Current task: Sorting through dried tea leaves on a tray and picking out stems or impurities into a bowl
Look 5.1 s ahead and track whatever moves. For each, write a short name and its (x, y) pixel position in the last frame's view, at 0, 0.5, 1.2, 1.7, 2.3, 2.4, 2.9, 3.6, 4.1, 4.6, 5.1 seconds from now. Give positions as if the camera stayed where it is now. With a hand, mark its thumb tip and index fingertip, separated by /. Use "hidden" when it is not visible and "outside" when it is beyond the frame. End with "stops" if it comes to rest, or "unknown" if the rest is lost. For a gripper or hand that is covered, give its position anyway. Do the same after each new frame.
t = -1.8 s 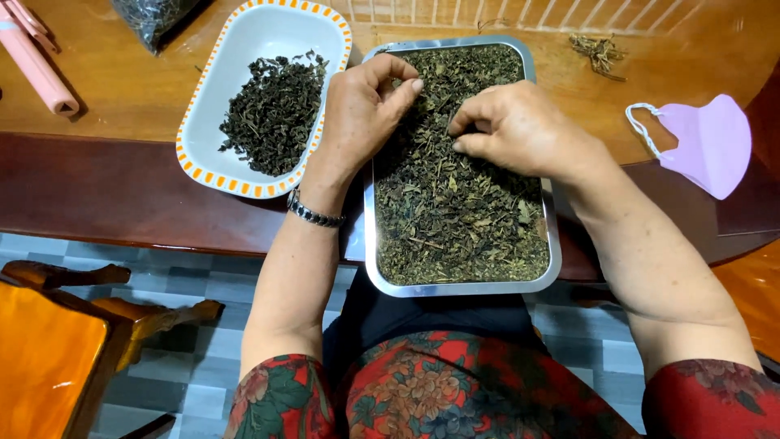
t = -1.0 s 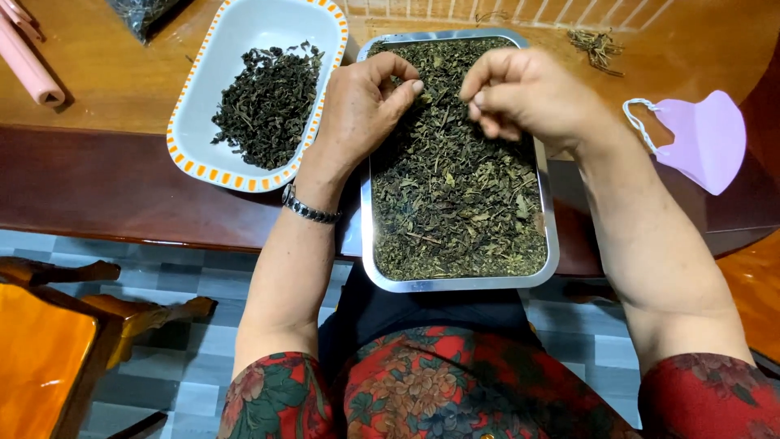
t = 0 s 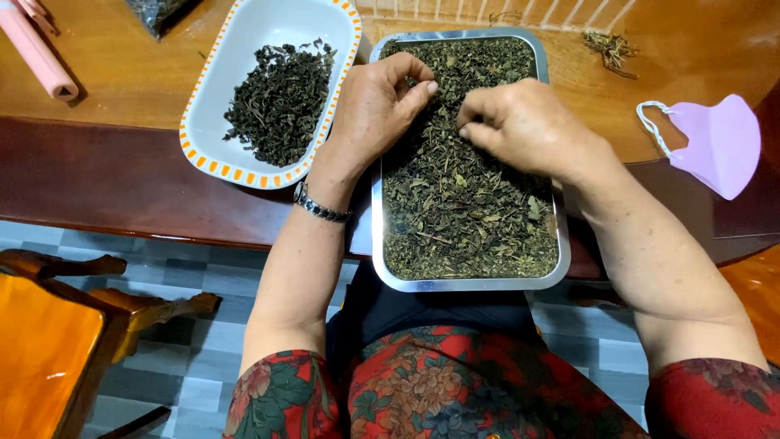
left hand: (434, 87)/(428, 87) (434, 88)/(429, 90) (431, 101)/(440, 93) (427, 99)/(430, 90) (432, 99)/(456, 72) (428, 99)/(452, 72) (416, 101)/(434, 98) (431, 103)/(438, 92) (437, 116)/(446, 108) (412, 81)/(417, 75) (404, 113)/(402, 95)
right hand: (464, 133)/(463, 131) (447, 153)/(425, 140) (503, 81)/(484, 87) (461, 122)/(457, 115) (503, 80)/(502, 65) (522, 85)/(501, 74) (524, 73)/(504, 85) (476, 108)/(476, 101) (491, 139)/(483, 131) (461, 131)/(459, 115) (519, 100)/(517, 78)

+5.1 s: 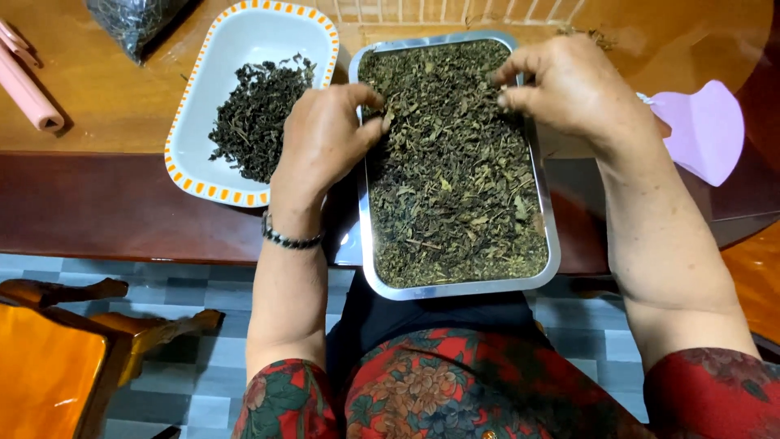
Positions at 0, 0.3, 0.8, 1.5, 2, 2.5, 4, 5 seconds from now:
left hand: (384, 123)/(381, 105) (387, 146)/(375, 140) (428, 93)/(427, 78) (395, 96)/(396, 88) (425, 119)/(430, 99) (425, 124)/(433, 108) (343, 29)/(354, 59) (364, 27)/(372, 62)
right hand: (498, 102)/(494, 80) (493, 125)/(493, 118) (491, 126)/(489, 122) (428, 127)/(422, 112) (453, 129)/(452, 123) (458, 119)/(456, 114) (417, 155)/(408, 146) (428, 143)/(425, 140)

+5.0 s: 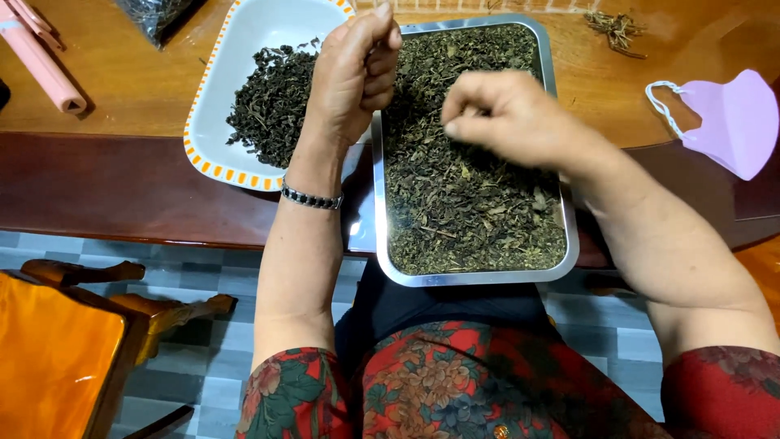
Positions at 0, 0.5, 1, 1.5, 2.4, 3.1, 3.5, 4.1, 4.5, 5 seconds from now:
small bunch of dark tea leaves: hidden hidden hidden hidden hidden (515, 83) (524, 69) hidden hidden hidden
thin tea stem: hidden hidden hidden (397, 39) (399, 41) hidden hidden hidden (416, 67) hidden
left hand: (389, 6)/(394, 44) (407, 17)/(413, 53) (416, 60)/(414, 70) (413, 59)/(412, 68) (417, 56)/(415, 67) (431, 171)/(442, 149) (430, 162)/(432, 157) (429, 68)/(416, 76) (413, 47)/(398, 66) (435, 74)/(428, 65)
right hand: (449, 130)/(445, 127) (479, 101)/(480, 94) (435, 138)/(447, 143) (434, 156)/(443, 158) (451, 138)/(448, 132) (505, 68)/(495, 86) (515, 52)/(506, 64) (483, 149)/(478, 145) (485, 183)/(486, 160) (487, 121)/(492, 115)

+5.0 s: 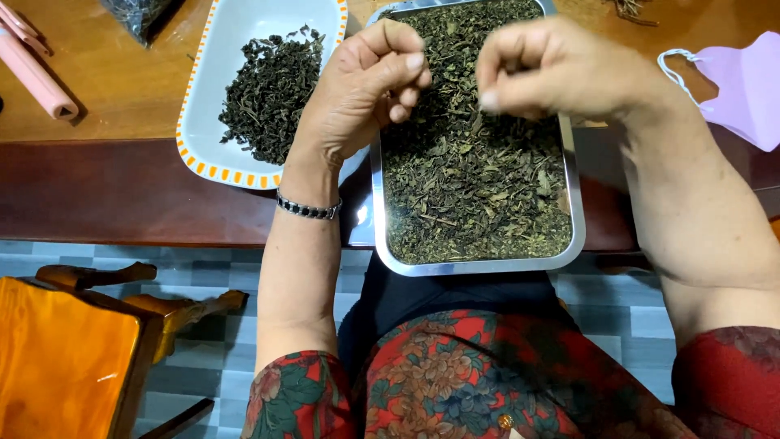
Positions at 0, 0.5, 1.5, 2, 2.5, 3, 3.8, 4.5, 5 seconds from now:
small bunch of dark tea leaves: hidden (529, 81) hidden hidden hidden (529, 88) (531, 82) (538, 63) hidden
left hand: (424, 59)/(416, 49) (476, 152)/(486, 141) (448, 113)/(443, 115) (441, 118)/(442, 112) (432, 124)/(444, 116) (455, 137)/(452, 129) (471, 125)/(473, 106) (469, 132)/(468, 118) (453, 99)/(462, 98)
right hand: (483, 106)/(488, 99) (508, 70)/(492, 63) (499, 162)/(492, 153) (490, 153)/(493, 150) (469, 148)/(466, 149) (484, 68)/(503, 73) (506, 73)/(496, 69) (515, 47)/(498, 43) (493, 79)/(482, 77)

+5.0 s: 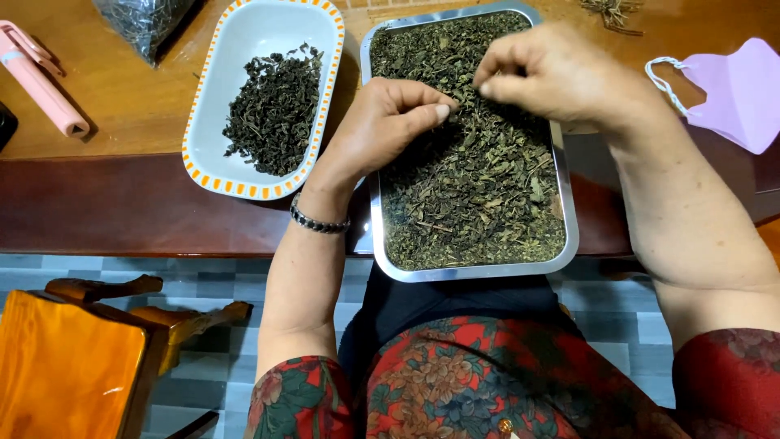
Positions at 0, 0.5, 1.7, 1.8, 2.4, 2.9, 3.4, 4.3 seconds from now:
left hand: (447, 111)/(457, 110) (420, 90)/(421, 91) (414, 91)/(435, 87) (414, 95)/(436, 87) (452, 106)/(452, 107) (440, 104)/(442, 101) (417, 80)/(431, 61) (417, 94)/(431, 98)
right hand: (486, 91)/(476, 89) (490, 108)/(486, 101) (463, 127)/(449, 108) (465, 131)/(447, 108) (487, 77)/(493, 72) (513, 53)/(518, 33) (493, 61)/(479, 54) (462, 148)/(448, 132)

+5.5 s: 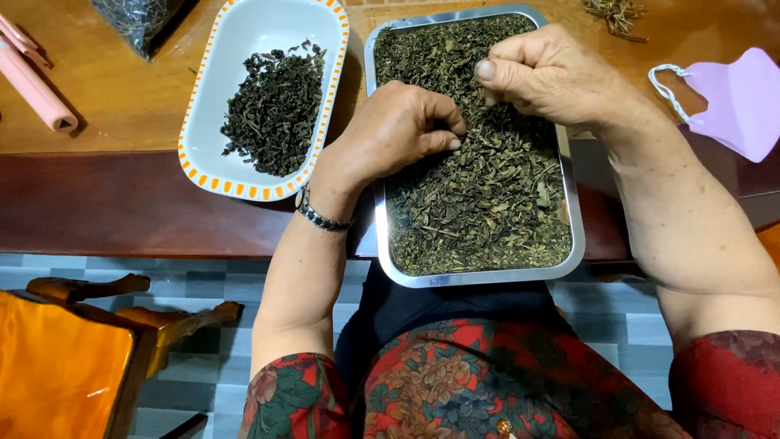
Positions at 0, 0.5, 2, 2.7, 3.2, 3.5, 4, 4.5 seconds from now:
left hand: (457, 147)/(461, 135) (452, 147)/(456, 128) (416, 76)/(427, 58) (462, 130)/(462, 114) (450, 118)/(441, 116) (443, 113)/(436, 112) (435, 103)/(429, 102) (431, 99)/(430, 95)
right hand: (475, 67)/(498, 102) (502, 61)/(507, 72) (499, 115)/(504, 116) (492, 110)/(492, 109) (507, 152)/(490, 116) (488, 156)/(480, 114) (495, 60)/(491, 57) (505, 71)/(501, 65)

